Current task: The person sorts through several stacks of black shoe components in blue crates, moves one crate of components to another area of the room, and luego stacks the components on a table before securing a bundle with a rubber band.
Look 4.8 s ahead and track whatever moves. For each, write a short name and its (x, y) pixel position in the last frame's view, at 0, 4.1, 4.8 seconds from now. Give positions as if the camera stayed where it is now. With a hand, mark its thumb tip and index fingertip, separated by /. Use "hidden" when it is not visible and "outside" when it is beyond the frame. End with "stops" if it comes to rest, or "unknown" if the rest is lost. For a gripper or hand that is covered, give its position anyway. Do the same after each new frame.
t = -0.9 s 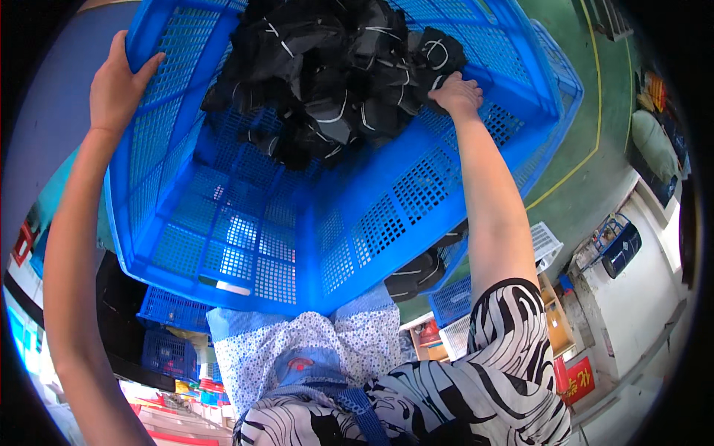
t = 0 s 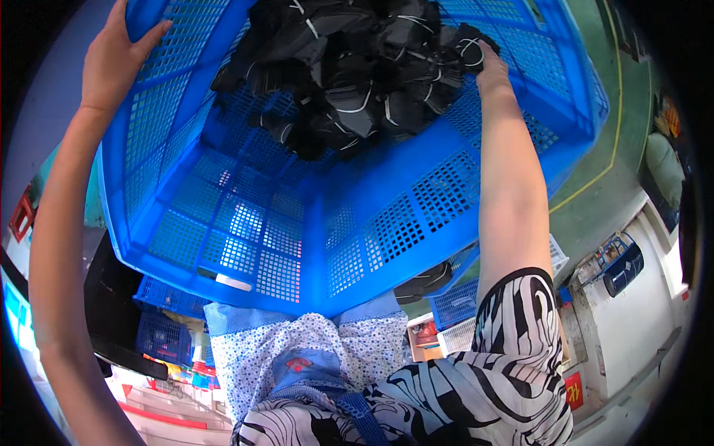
large blue plastic crate: (340, 145) (266, 151) (313, 118)
small banded bundle of black components: (276, 127) (251, 145) hidden
left hand: (166, 17)/outside outside (188, 16)/outside
right hand: (460, 49)/(482, 48) (268, 156)/(260, 131) (501, 91)/(506, 69)

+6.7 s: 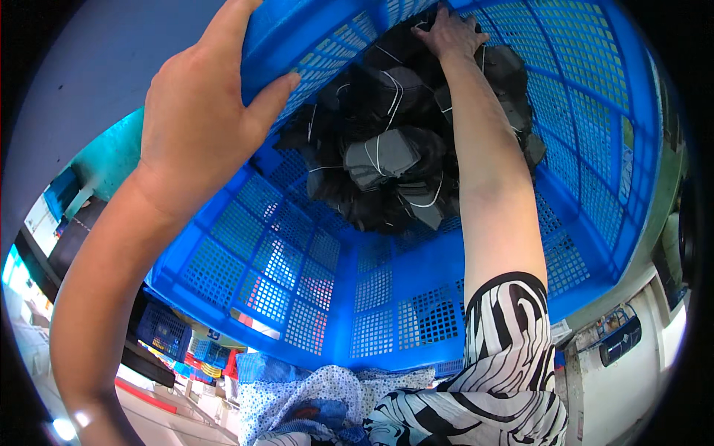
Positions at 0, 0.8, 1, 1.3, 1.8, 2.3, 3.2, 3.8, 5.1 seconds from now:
large blue plastic crate: (385, 195) (368, 208) (378, 218) (392, 220) (433, 223) (401, 194) (428, 206) (403, 241) (438, 142)
small banded bundle of black components: hidden hidden (463, 29) (553, 146) hidden hidden hidden hidden hidden
left hand: (300, 74)/(273, 17) (288, 71)/(259, 21) (294, 71)/(263, 13) (293, 64)/(263, 4) (305, 55)/outside (278, 68)/(246, 3) (260, 52)/(234, 4) (291, 32)/outside (303, 306)/(289, 301)
right hand: (421, 24)/(448, 2) (430, 47)/(445, 22) (446, 33)/(465, 16) (529, 140)/(552, 124) (585, 311)/(601, 312) (427, 21)/(431, 10) (435, 79)/(444, 65) (522, 313)/(533, 294) (549, 281)/(552, 276)

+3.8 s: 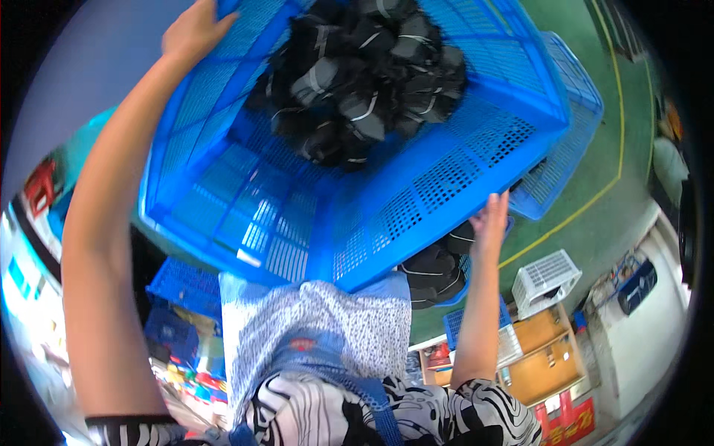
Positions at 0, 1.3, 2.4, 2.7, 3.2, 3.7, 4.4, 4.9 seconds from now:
large blue plastic crate: (340, 134) (372, 84) (284, 141) (255, 191) (243, 300) (275, 291) (268, 221) (237, 337)
pink plastic basket: hidden (252, 299) (219, 308) (219, 308) (219, 308) (219, 308) hidden hidden
left hand: (235, 9)/outside (293, 268)/(281, 267) (209, 281)/(189, 273) (189, 330)/(167, 323) (247, 420)/(225, 411) (330, 414)/(314, 409) (323, 376)/(320, 381) (180, 307)/(188, 298)
right hand: (490, 194)/(501, 183) (507, 159)/(512, 159) (454, 183)/(457, 162) (434, 208)/(437, 193) (468, 266)/(464, 234) (404, 335)/(395, 302) (404, 292)/(386, 225) outside

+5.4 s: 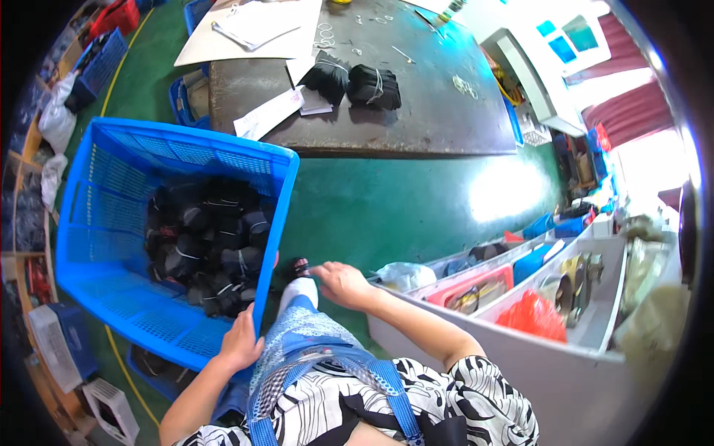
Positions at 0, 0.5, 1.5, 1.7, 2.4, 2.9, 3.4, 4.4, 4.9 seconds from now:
large blue plastic crate: (184, 240) (172, 193) stops
large banded stack of black shoe components: (326, 78) (326, 78) (322, 86) (328, 72) (332, 63) (338, 66) (344, 64) (323, 87) (322, 86)
blue ballpoint pen: hidden hidden (384, 59) (361, 61) (360, 49) (370, 51) (375, 51) (372, 56) (359, 66)
left hand: (258, 337)/(247, 301) (289, 190)/(273, 161) (326, 90)/(296, 89) (325, 78)/(302, 82) (329, 67)/(318, 74) (341, 80)/(324, 82) (348, 76)/(328, 74) (325, 81)/(299, 90) (324, 80)/(302, 88)
right hand: (323, 289)/(315, 271) (420, 223)/(415, 215) (386, 64)/(379, 67) (359, 78)/(355, 66) (355, 75)/(353, 51) (364, 76)/(361, 54) (368, 74)/(365, 55) (361, 63)/(355, 62) (346, 68)/(344, 71)

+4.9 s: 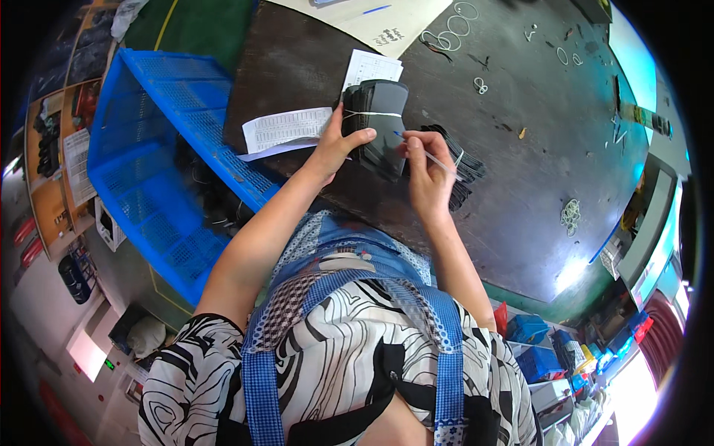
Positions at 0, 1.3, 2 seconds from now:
large banded stack of black shoe components: (376, 126) (514, 201) (602, 176)
blue ballpoint pen: (426, 154) (417, 115) (417, 115)
left hand: (374, 132)/(360, 103) (475, 227)/(471, 152) (332, 180)/(323, 155)
right hand: (411, 139)/(408, 137) (536, 222)/(509, 190) (616, 179)/(604, 179)

